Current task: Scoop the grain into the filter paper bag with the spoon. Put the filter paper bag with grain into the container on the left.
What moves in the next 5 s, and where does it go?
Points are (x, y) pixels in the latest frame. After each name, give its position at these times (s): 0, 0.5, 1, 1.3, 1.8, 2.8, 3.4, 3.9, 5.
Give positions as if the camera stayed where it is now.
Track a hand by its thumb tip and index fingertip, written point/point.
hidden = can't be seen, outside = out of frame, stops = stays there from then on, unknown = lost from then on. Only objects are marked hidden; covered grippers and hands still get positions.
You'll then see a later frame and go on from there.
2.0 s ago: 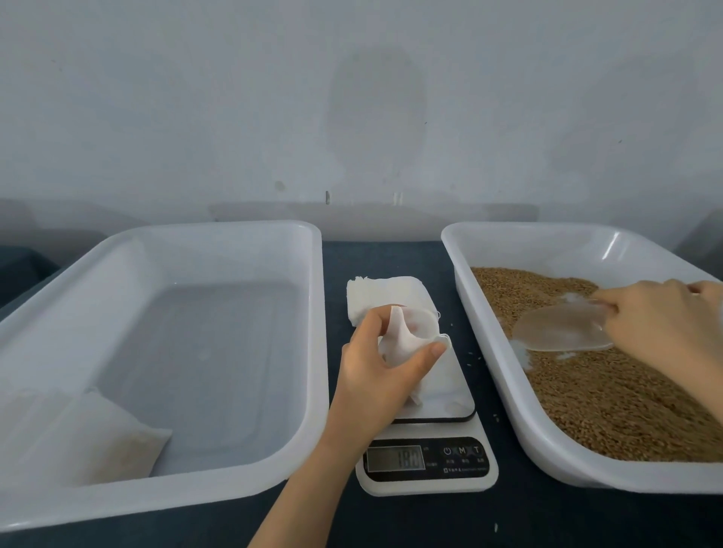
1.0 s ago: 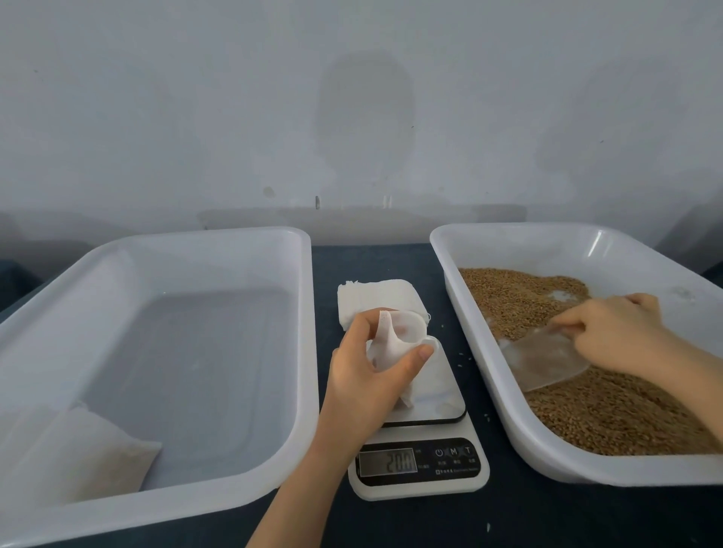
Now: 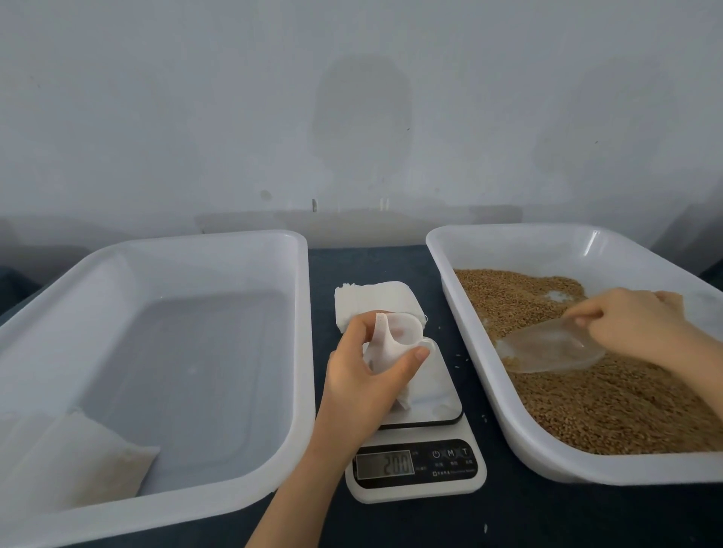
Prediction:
clear plastic scoop: (563, 343) (550, 353) (565, 326) (513, 282) (457, 286) (557, 349) (576, 356) stops
white filter paper bag: (394, 350) (394, 350) (396, 349) (395, 349) (394, 353) (407, 357) (399, 351) stops
left hand: (423, 348)/(397, 322) (424, 347)/(399, 322) (427, 348)/(399, 320) (428, 348)/(400, 319) (425, 346)/(396, 317) (380, 321)/(380, 333) (371, 325)/(372, 330) (368, 326)/(377, 327) (374, 327)/(380, 334)
right hand: (582, 314)/(551, 314) (563, 319)/(527, 321) (571, 299)/(553, 306) (515, 246)/(498, 264) (469, 237)/(440, 250) (596, 343)/(599, 354) (415, 324)/(417, 327) (422, 322)/(416, 314) (416, 320)/(412, 326)

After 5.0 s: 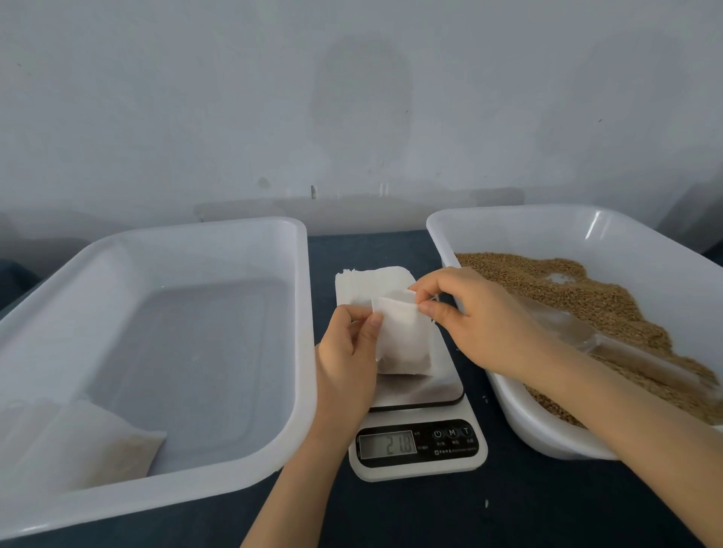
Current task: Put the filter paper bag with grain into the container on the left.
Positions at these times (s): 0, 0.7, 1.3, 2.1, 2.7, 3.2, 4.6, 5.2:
clear plastic scoop: (574, 332) (551, 331) (551, 328) (544, 276) (462, 268) (542, 256) (573, 343) (573, 343)
white filter paper bag: (403, 336) (418, 339) (415, 338) (415, 338) (410, 341) (408, 338) (405, 345) (403, 341)
left hand: (374, 311)/(381, 317) (390, 318)/(401, 326) (386, 318)/(392, 330) (390, 319)/(394, 325) (393, 317)/(397, 317) (384, 312)/(386, 317) (391, 332)/(392, 326) (378, 313)/(389, 319)
right hand: (417, 303)/(413, 308) (558, 318)/(586, 337) (558, 307)/(541, 316) (551, 252)/(529, 264) (481, 213)/(497, 229) (582, 247)/(588, 270) (406, 327)/(414, 325) (409, 312)/(414, 312)

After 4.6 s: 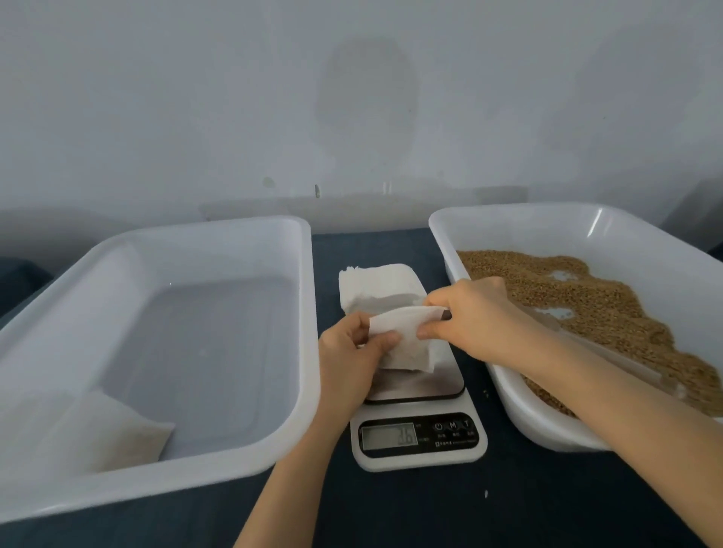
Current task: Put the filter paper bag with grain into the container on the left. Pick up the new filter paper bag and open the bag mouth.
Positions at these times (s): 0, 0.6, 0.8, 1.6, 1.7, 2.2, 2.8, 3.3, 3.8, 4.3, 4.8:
white filter paper bag: (407, 339) (405, 335) (405, 334) (405, 336) (404, 336) (426, 328) (133, 357) (105, 436) (114, 432) (125, 427) (125, 427)
left hand: (394, 327)/(394, 321) (381, 308)/(392, 314) (381, 307)/(390, 313) (382, 308)/(390, 312) (383, 308)/(390, 311) (422, 314)/(417, 327) (134, 331)/(139, 318) (97, 447)/(103, 399) (355, 268)/(351, 266) (364, 296)/(369, 289) (350, 253)/(359, 254)
right hand: (408, 322)/(416, 320) (411, 307)/(416, 308) (412, 307)/(417, 308) (412, 308)/(416, 310) (412, 309)/(418, 312) (418, 284)/(405, 289) (440, 255)/(418, 266) (436, 256)/(413, 266) (471, 242)/(446, 255) (457, 248)/(436, 265) (455, 251)/(435, 268)

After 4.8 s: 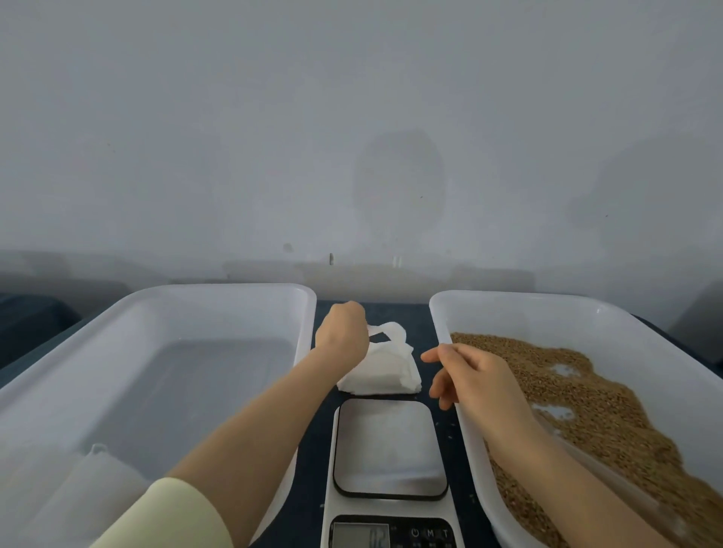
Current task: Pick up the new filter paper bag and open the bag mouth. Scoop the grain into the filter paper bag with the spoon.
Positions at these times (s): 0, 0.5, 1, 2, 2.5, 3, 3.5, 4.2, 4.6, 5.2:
clear plastic scoop: (561, 444) (561, 444) (561, 444) (561, 444) (561, 444) (561, 444) hidden hidden hidden (525, 427)
white filter paper bag: (384, 336) (370, 298) (433, 396) (372, 390) (366, 387) (363, 384) (381, 378) (397, 422) (388, 423) (391, 420)
left hand: (347, 330)/(354, 333) (372, 306)/(379, 296) (397, 394)/(398, 372) (376, 401)/(385, 412) (377, 398)/(388, 402) (370, 391)/(377, 397) (352, 389)/(340, 369) (433, 441)/(382, 371) (419, 434)/(392, 384) (418, 440)/(394, 381)
right hand: (441, 345)/(419, 359) (447, 343)/(425, 352) (430, 332)/(420, 345) (365, 381)/(363, 374) (373, 374)/(361, 386) (387, 388)/(363, 398) (391, 380)/(373, 372) (404, 418)/(406, 434) (403, 382)/(396, 394) (535, 441)/(573, 466)

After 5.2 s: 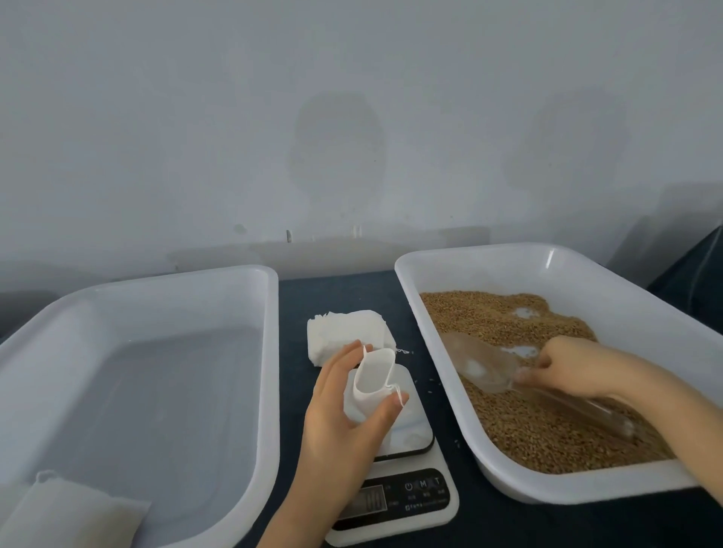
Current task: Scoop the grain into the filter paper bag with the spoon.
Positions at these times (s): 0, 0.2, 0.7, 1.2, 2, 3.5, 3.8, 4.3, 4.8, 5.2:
clear plastic scoop: (499, 369) (504, 354) (539, 373) (516, 383) (516, 321) (443, 330) (435, 330) (435, 332) (442, 321) (494, 329)
left hand: (404, 398)/(373, 345) (402, 398)/(374, 347) (400, 395)/(378, 347) (398, 395)/(373, 347) (401, 395)/(365, 336) (417, 387)/(381, 334) (412, 384)/(377, 333) (403, 380)/(374, 337) (396, 374)/(369, 342) (397, 375)/(366, 340)
right hand: (509, 380)/(545, 396) (519, 365)/(543, 374) (576, 373)/(565, 368) (539, 385)/(532, 389) (539, 345)/(544, 323) (467, 322)/(446, 276) (462, 321)/(444, 277) (465, 327)/(449, 287) (488, 336)/(468, 303) (521, 345)/(518, 319)

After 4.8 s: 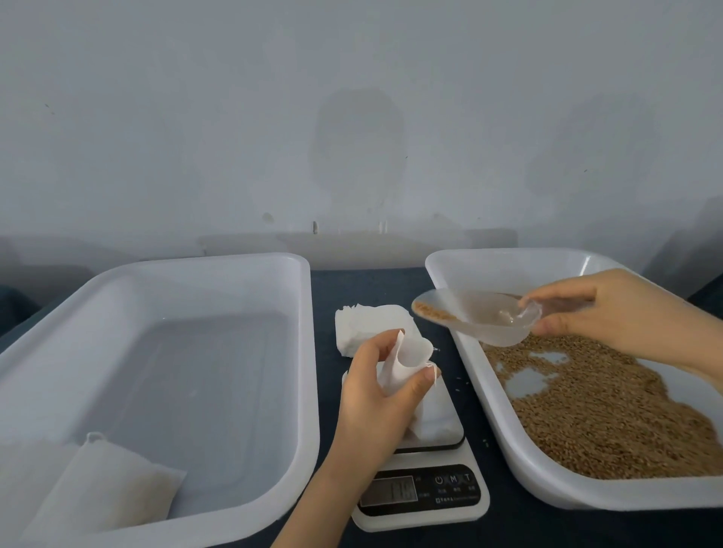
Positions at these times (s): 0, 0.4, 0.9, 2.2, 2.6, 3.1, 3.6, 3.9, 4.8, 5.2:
clear plastic scoop: (494, 316) (536, 330) (533, 331) (484, 318) (479, 317) (453, 309) (537, 347) (535, 365) stops
left hand: (432, 368)/(406, 334) (433, 368)/(402, 332) (433, 368)/(403, 335) (435, 364)/(405, 329) (439, 367)/(409, 329) (441, 366)/(407, 325) (441, 366)/(412, 328) (442, 371)/(408, 327) (378, 357)/(386, 359) (376, 359)/(385, 361)
right hand: (534, 336)/(511, 302) (559, 349)/(557, 323) (557, 345)/(559, 321) (531, 317)/(502, 279) (497, 303)/(482, 270) (481, 287)/(484, 268) (545, 358)/(578, 368) (534, 353)/(555, 341) (422, 350)/(411, 350) (526, 315)/(512, 300)

